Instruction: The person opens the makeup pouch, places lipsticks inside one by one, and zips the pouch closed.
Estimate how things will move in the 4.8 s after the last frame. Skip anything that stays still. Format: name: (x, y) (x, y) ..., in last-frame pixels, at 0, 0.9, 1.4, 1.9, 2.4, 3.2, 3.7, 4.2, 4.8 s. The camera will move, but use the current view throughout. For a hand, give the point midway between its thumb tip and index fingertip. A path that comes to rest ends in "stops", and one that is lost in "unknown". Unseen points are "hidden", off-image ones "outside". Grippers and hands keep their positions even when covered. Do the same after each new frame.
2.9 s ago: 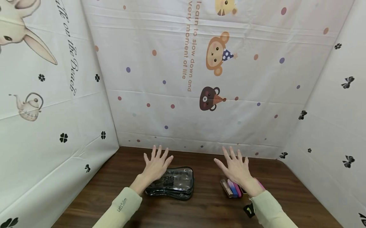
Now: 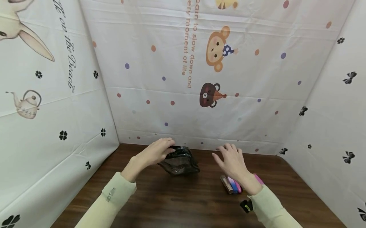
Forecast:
clear makeup pouch with black trim: (179, 161) (183, 170) (181, 169) (182, 168) (182, 168) (182, 169) (181, 170) (181, 170) (184, 172)
left hand: (175, 153) (193, 155) (194, 158) (195, 156) (197, 157) (200, 157) stops
right hand: (216, 154) (192, 161) (194, 168) (195, 165) (200, 167) (201, 168) (202, 169) (202, 167) (200, 163)

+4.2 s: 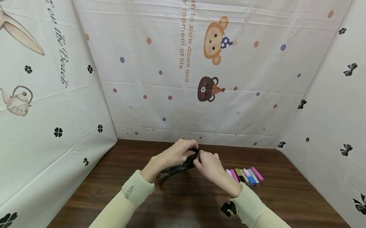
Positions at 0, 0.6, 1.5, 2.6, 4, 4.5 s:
clear makeup pouch with black trim: (179, 166) (181, 168) (181, 166) (183, 164) (183, 161) (185, 160)
left hand: (197, 153) (198, 154) (194, 156) (191, 155) (188, 152) (186, 152)

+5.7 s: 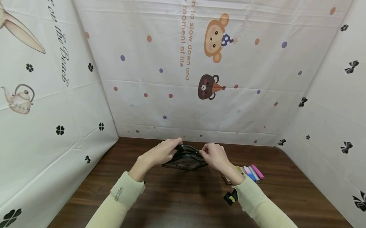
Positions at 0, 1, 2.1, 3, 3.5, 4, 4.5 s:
clear makeup pouch with black trim: (185, 159) (185, 159) (184, 161) (183, 167) stops
left hand: (180, 151) (172, 152) (165, 155) (188, 158) (186, 158) stops
right hand: (201, 154) (207, 155) (216, 156) (211, 158) (212, 162) (213, 165) (212, 165)

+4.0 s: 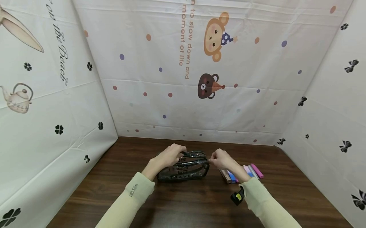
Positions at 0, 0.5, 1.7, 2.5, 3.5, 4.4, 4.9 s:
right hand: (213, 165) (212, 165) (210, 162) (209, 162) (225, 172) (227, 178) (228, 175)

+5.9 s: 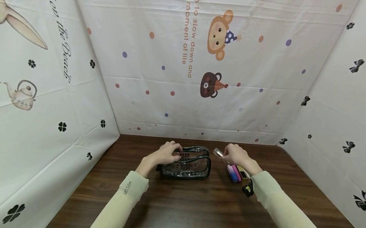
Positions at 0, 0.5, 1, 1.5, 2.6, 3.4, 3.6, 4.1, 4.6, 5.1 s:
brown and silver lipstick: (221, 155) (215, 149) (206, 147) (194, 148) (182, 159) (182, 170) stops
pink and blue gradient lipstick: (232, 174) (232, 174) (232, 174) (232, 174) (232, 174) (232, 174) (232, 174) (229, 174) (227, 170) (228, 156)
right hand: (225, 161) (219, 154) (210, 152) (198, 152) (184, 161) (220, 152) (229, 164) (232, 173) (231, 170) (231, 158)

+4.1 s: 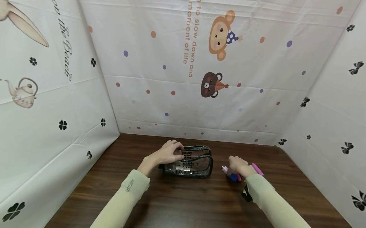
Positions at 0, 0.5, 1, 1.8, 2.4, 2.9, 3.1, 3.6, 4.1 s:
pink and blue gradient lipstick: (230, 174) (228, 170) (228, 156) (213, 148) (202, 148) (199, 151) (199, 152) (197, 167) (197, 167)
right hand: (232, 173) (231, 170) (231, 158) (215, 149) (205, 150) (201, 153) (201, 154) (210, 150) (230, 176)

